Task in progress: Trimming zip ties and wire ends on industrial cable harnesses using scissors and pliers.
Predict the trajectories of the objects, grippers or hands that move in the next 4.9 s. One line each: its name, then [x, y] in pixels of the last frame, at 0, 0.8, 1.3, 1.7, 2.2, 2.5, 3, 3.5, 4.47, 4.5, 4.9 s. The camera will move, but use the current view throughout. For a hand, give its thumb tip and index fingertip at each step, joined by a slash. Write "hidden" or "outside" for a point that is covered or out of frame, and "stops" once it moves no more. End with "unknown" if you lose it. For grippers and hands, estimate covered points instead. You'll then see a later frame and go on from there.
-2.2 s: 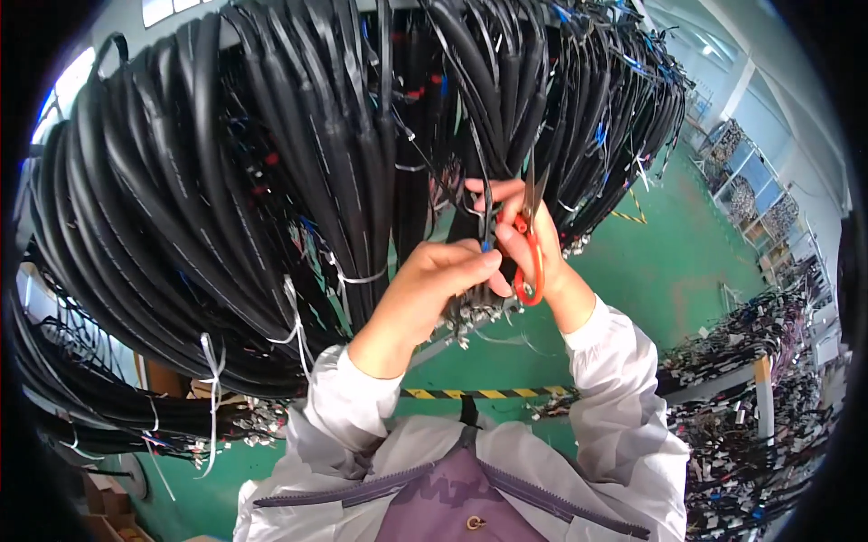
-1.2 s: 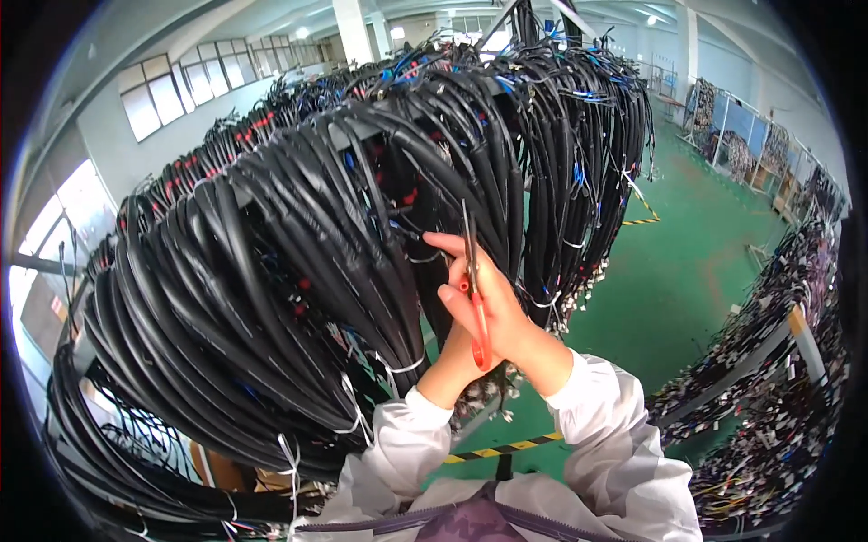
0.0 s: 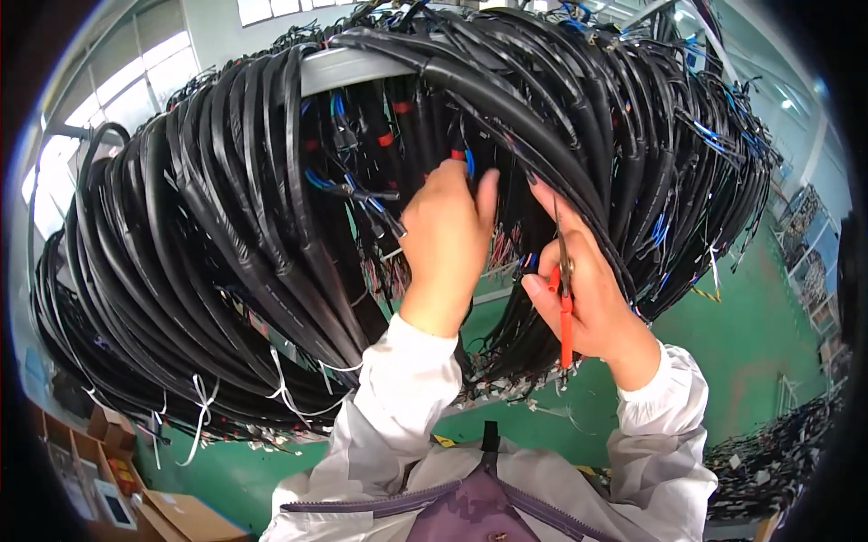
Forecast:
red-handled scissors: [564, 287] [563, 285] [551, 270] [486, 257] [463, 248] [468, 249] [478, 249] [481, 237] [491, 224] [493, 224] [510, 243]
bundle of black sleeved cables: [532, 135] [538, 130] [536, 119] [544, 135] [542, 161] [548, 158] [560, 153] [559, 158] [544, 141] stops
blue-green wire lead with connectors: [469, 165] [472, 178] [456, 192] [446, 195] [421, 187] [422, 183] [431, 186] [431, 193] [463, 189] stops
left hand: [487, 177]/[464, 171] [465, 159]/[477, 172] [460, 178]/[437, 210] [451, 181]/[423, 224] [418, 173]/[403, 220] [420, 174]/[414, 208] [426, 174]/[415, 211] [414, 165]/[417, 196] [428, 201]/[407, 174] [419, 195]/[394, 167] [399, 210]/[419, 159]
right hand: [524, 284]/[550, 258] [523, 282]/[549, 265] [512, 272]/[519, 218] [490, 249]/[495, 194] [467, 248]/[468, 216] [473, 252]/[474, 218] [478, 252]/[487, 225] [481, 248]/[482, 205] [506, 231]/[491, 187] [509, 231]/[492, 187] [519, 249]/[501, 205]

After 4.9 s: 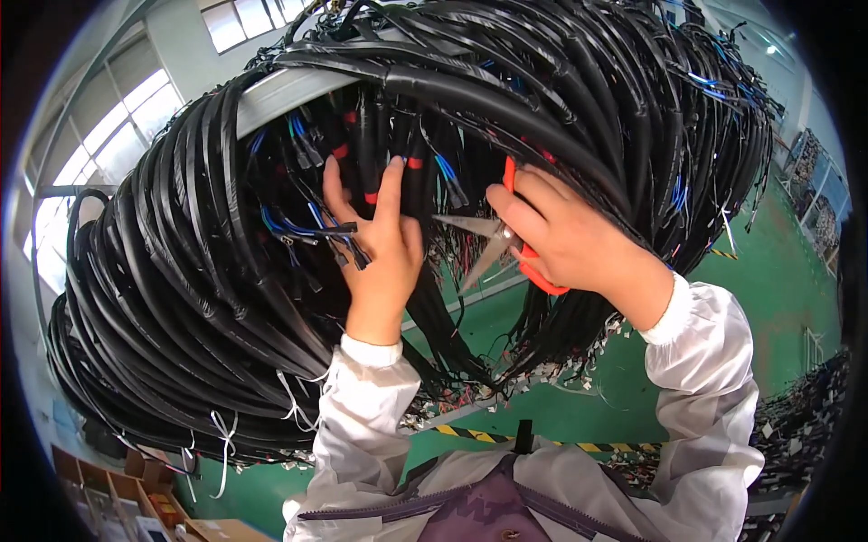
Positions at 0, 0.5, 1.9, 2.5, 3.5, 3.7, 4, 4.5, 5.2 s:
red-handled scissors: [510, 236] [524, 265] [518, 268] [500, 240] [512, 249] [517, 247] [530, 222] [510, 228] [534, 250]
bundle of black sleeved cables: [536, 125] [526, 128] [501, 114] [505, 103] [559, 82] [562, 72] [552, 59] [552, 57] [536, 65]
thin blue wire lead with terminal: hidden [407, 190] [427, 179] [428, 204] [441, 211] [446, 212] [457, 204] [445, 196] [468, 199]
left hand: [390, 218]/[401, 163] [417, 196]/[403, 197] [445, 185]/[433, 170] [432, 220]/[433, 197] [439, 231]/[443, 206] [447, 237]/[451, 207] [452, 219]/[444, 203] [446, 207]/[412, 143] [472, 223]/[480, 178]
right hand: [521, 241]/[493, 198] [511, 266]/[488, 225] [509, 277]/[483, 234] [499, 239]/[483, 206] [519, 253]/[492, 205] [529, 251]/[490, 202] [532, 230]/[492, 176] [510, 232]/[494, 189] [515, 264]/[518, 244]

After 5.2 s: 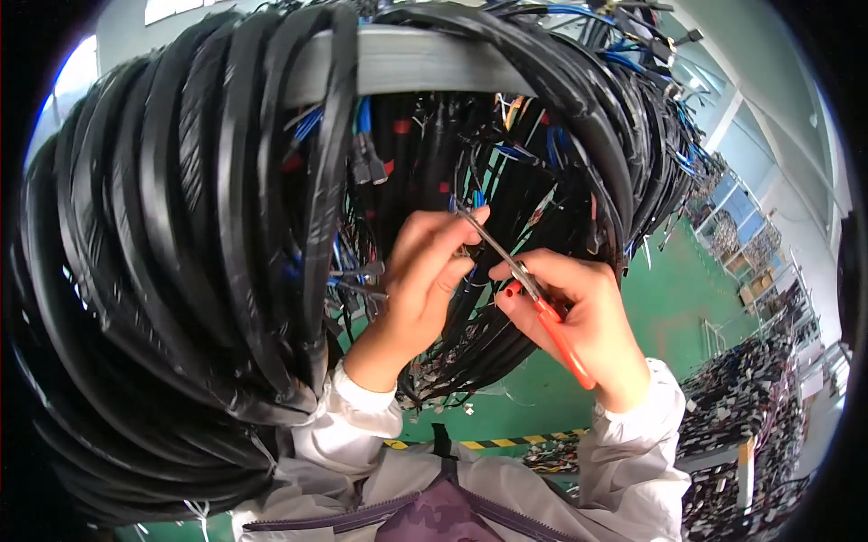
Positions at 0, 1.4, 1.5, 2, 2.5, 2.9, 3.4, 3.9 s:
red-handled scissors: [529, 287] [472, 317] [474, 310] [488, 302] [487, 310] [483, 312] [477, 312] [430, 347]
bundle of black sleeved cables: [583, 122] [574, 164] [573, 165] [549, 175] [532, 187] stops
thin blue wire lead with terminal: [458, 230] [432, 244] [430, 250] [433, 223] stops
left hand: [470, 258]/[482, 212] [429, 281]/[400, 237] [433, 279]/[408, 232] [320, 250]/[307, 152] [377, 158]/[371, 116] [363, 145]/[353, 113] [376, 165]/[365, 123] [346, 284]/[348, 277]
right hand: [510, 300]/[511, 280] [482, 318]/[485, 291] [476, 316]/[487, 297] [463, 310]/[488, 304] [474, 317]/[494, 306] [468, 327]/[485, 306] [465, 323]/[482, 308] [412, 375]/[417, 343]

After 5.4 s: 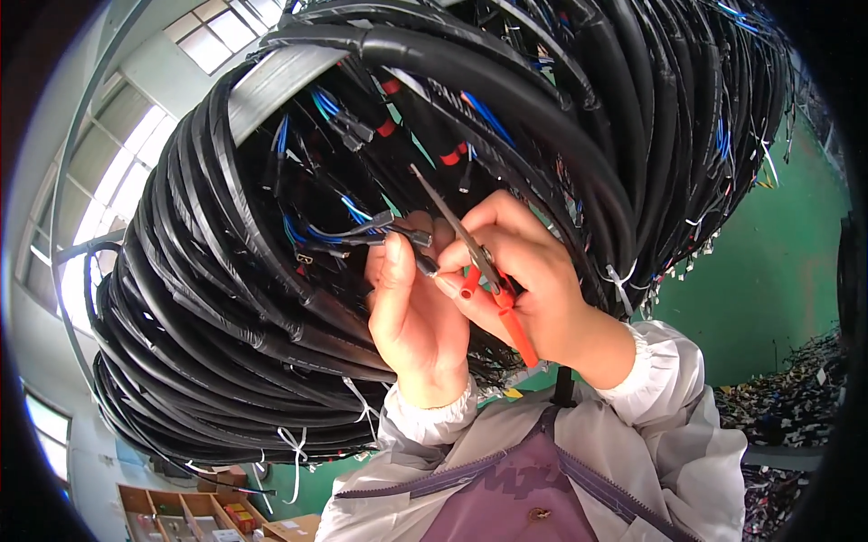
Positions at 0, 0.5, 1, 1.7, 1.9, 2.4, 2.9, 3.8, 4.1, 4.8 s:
red-handled scissors: [491, 275] [494, 278] [518, 296] [491, 293] [484, 296] [478, 294] [511, 304] [468, 306] [475, 306] [512, 298]
branched blue wire lead with black terminals: [400, 237] [401, 246] [406, 238] [405, 235] [396, 238] [400, 234] [403, 224] [378, 239] [382, 238] [391, 236]
left hand: [385, 250]/[409, 231] [364, 246]/[404, 227] [386, 255]/[406, 225] [391, 255]/[402, 221] [396, 269]/[401, 239] [402, 275]/[403, 230] [393, 245]/[403, 217] [391, 263]/[387, 225] [393, 257]/[389, 230] [382, 249]/[409, 212]
right hand: [454, 288]/[454, 263] [450, 289]/[451, 264] [480, 324]/[490, 276] [488, 302]/[501, 247] [484, 305]/[494, 248] [478, 297]/[490, 243] [496, 303]/[504, 237] [457, 335]/[481, 272] [477, 317]/[494, 282] [479, 310]/[505, 280]

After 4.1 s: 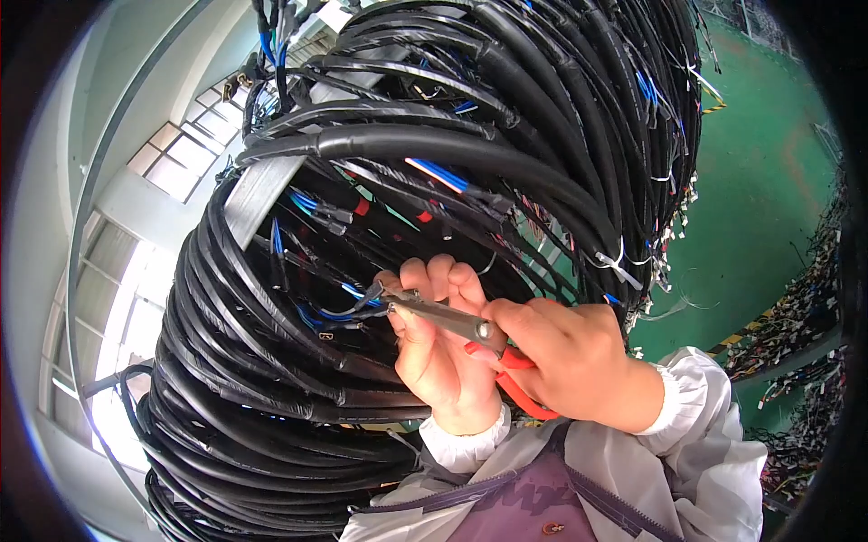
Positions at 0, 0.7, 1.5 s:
red-handled scissors: [491, 337] [521, 318] [474, 313]
left hand: [401, 316]/[391, 295] [390, 314]/[404, 275] [364, 320]/[373, 305]
right hand: [497, 347]/[499, 309] [496, 340]/[509, 305] [461, 336]/[419, 284]

